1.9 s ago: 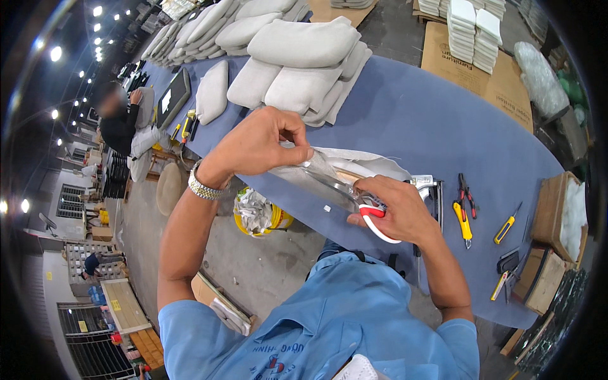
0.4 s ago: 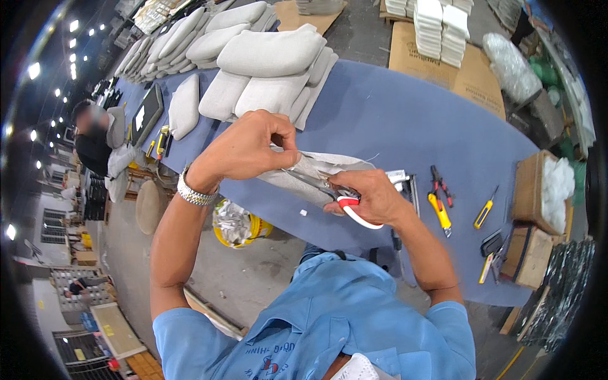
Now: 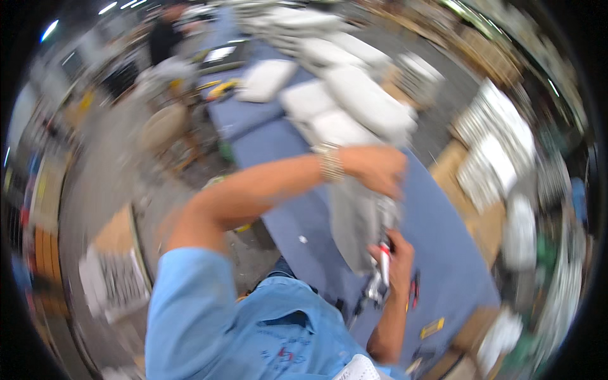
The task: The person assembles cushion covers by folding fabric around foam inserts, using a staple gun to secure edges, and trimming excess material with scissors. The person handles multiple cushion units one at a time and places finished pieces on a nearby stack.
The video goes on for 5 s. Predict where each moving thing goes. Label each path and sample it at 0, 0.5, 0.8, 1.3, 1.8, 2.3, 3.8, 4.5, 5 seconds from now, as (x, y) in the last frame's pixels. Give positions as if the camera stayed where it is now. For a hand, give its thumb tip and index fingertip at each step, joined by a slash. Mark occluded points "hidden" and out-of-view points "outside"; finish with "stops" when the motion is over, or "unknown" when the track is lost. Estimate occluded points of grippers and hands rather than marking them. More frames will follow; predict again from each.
grey fabric-covered cushion: (359, 218) (359, 228) (360, 209) (352, 244) (342, 264) (353, 270) (351, 258) stops
red and white handled scissors: (385, 249) (417, 246) (388, 227) (372, 261) (382, 275) (401, 293) (417, 281) (416, 284) (422, 284)
left hand: (396, 197)/(385, 185) (395, 165)/(373, 175) (365, 170)/(369, 156) (378, 213)/(371, 224) (378, 262)/(390, 235) (394, 250)/(399, 245) (388, 231)/(388, 229) (390, 232)/(396, 232) (383, 236)/(391, 236)
right hand: (366, 248)/(382, 234) (408, 238)/(417, 226) (388, 219)/(392, 202) (387, 240)/(384, 232) (382, 261)/(378, 259) (383, 279)/(369, 274) (386, 261)/(365, 262) (385, 263)/(364, 261) (381, 261)/(365, 268)

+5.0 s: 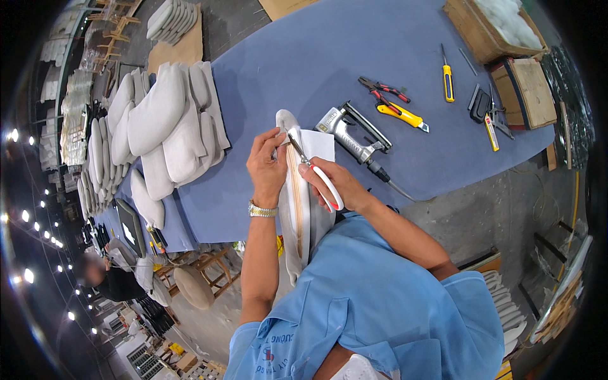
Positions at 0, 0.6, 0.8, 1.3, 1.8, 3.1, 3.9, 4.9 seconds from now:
grey fabric-covered cushion: (297, 195) (298, 195) (298, 197) (301, 196) (298, 192) (307, 186) (334, 180) hidden
red and white handled scissors: (313, 172) (313, 173) (312, 173) (315, 171) (313, 171) (344, 170) (409, 80) (409, 80)
small grey fabric scrap: hidden hidden hidden hidden (269, 148) (284, 146) hidden (255, 255)
left hand: (282, 145)/(283, 136) (280, 142)/(280, 134) (281, 144)/(283, 136) (289, 147)/(290, 138) (276, 138)/(276, 133) (289, 135)/(288, 128) (286, 140)/(285, 135) (254, 258)/(255, 257)
right hand: (302, 167)/(311, 184) (304, 167)/(307, 186) (304, 164)/(306, 186) (304, 165)/(309, 183) (305, 165)/(306, 185) (333, 172)/(336, 172) (320, 84)/(315, 80) unknown

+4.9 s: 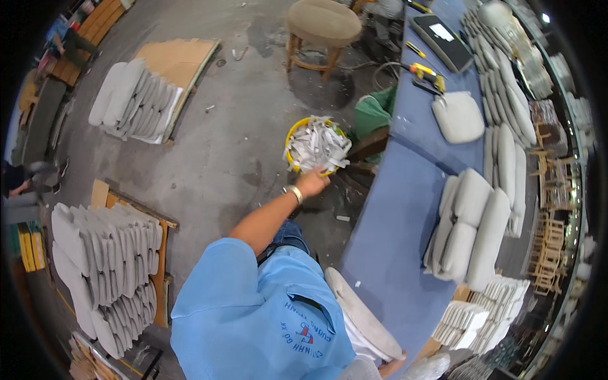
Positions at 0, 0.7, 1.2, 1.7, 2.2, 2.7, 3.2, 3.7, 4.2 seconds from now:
grey fabric-covered cushion: hidden (379, 295) (370, 291) (375, 287) (379, 283) (383, 280) (387, 280) (426, 300) (431, 304)
left hand: (324, 173)/(321, 166) (342, 258)/(332, 260) (325, 258)/(325, 258) (316, 257)/(315, 258) (325, 268)/(323, 259) (337, 254)/(335, 252) (427, 219)/(413, 226) (477, 294)/(467, 295) (489, 285)/(474, 287)

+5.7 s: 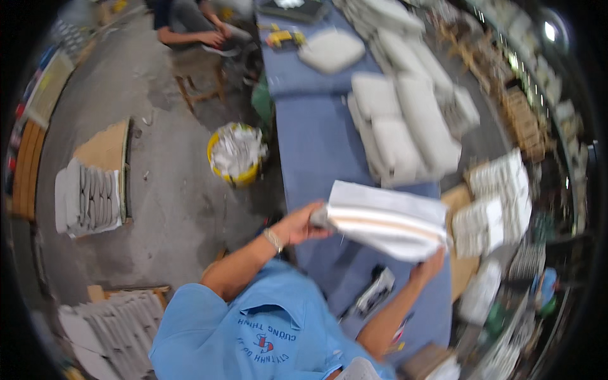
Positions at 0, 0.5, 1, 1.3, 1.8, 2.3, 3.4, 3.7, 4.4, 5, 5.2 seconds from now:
grey fabric-covered cushion: (385, 223) (376, 228) (382, 214) (384, 208) (385, 205) (391, 195) (386, 195) (386, 191) (376, 201) (378, 212) (376, 208)
silver pneumatic staple gun: (374, 292) (374, 292) (374, 292) (374, 292) (374, 292) (374, 292) (374, 292) (374, 292) (374, 292) (383, 298) (388, 267)
left hand: (320, 204)/(330, 209) (318, 207)/(317, 203) (322, 218)/(325, 200) (326, 214)/(335, 200) (337, 217)/(345, 201) (250, 59)/(279, 68) (338, 215)/(343, 202) (338, 209)/(342, 195) (313, 202)/(329, 188) (319, 215)/(338, 199) (320, 214)/(339, 196)
right hand: (438, 246)/(436, 237) (377, 242)/(379, 238) (335, 209)/(338, 212) (337, 199)/(343, 207) (350, 203)/(353, 209) (348, 208)/(351, 212) (352, 202)/(355, 209) (349, 195)/(352, 202) (362, 271)/(369, 273) (380, 299)/(388, 301) (371, 281)/(379, 281)

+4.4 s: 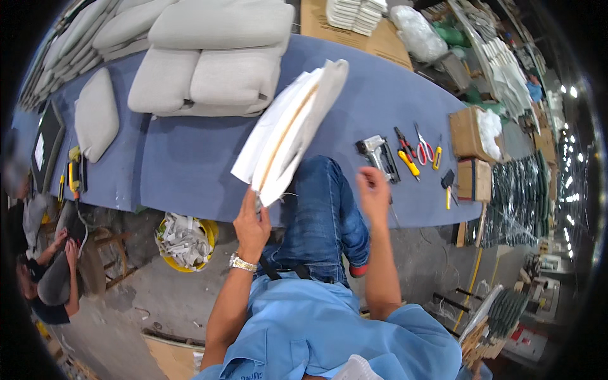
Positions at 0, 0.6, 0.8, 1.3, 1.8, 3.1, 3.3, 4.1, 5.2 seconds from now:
grey fabric-covered cushion: (290, 133) (307, 145) (302, 145) (298, 138) (294, 139) (292, 136) (291, 138) (296, 136) (323, 163)
silver pneumatic staple gun: (379, 159) (398, 165) (393, 177) (309, 194) (299, 204) (309, 199) (310, 202) (322, 208) hidden
left hand: (265, 207)/(256, 184) (283, 209)/(273, 184) (282, 208)/(270, 183) (279, 204)/(268, 182) (275, 207)/(264, 186) (278, 207)/(264, 182) (278, 209)/(265, 183) (280, 206)/(259, 184) (311, 223)/(304, 197)
right hand: (357, 179)/(362, 172) (389, 164)/(394, 155) (378, 191)/(382, 180) (304, 214)/(304, 199) (300, 221)/(293, 200) (306, 220)/(304, 205) (309, 222)/(304, 207) (318, 224)/(319, 207) (352, 178)/(352, 166)

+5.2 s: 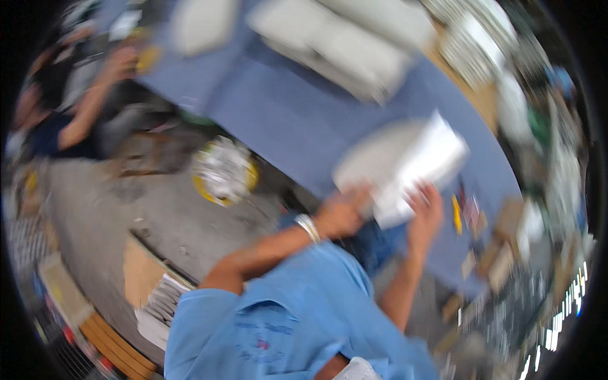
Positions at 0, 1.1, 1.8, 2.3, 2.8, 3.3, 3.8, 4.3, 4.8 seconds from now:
grey fabric-covered cushion: (401, 169) (399, 176) (410, 166) (351, 153) (358, 147) (355, 162) (357, 149) (363, 158) (371, 183)
left hand: (361, 216)/(369, 190) (357, 174)/(357, 171) (361, 221)/(379, 178) (307, 215)/(312, 179) (317, 212)/(315, 170) (381, 147)/(377, 108) (339, 176)/(325, 138) (304, 175)/(297, 158) (321, 200)/(305, 192)
right hand: (419, 195)/(423, 185) (413, 217)/(396, 224) (417, 174)/(411, 172) (378, 141)/(368, 139) (386, 142)/(372, 147) (381, 151)/(363, 167) (385, 148)/(368, 164) (417, 139)/(409, 143) (378, 198)/(379, 202)

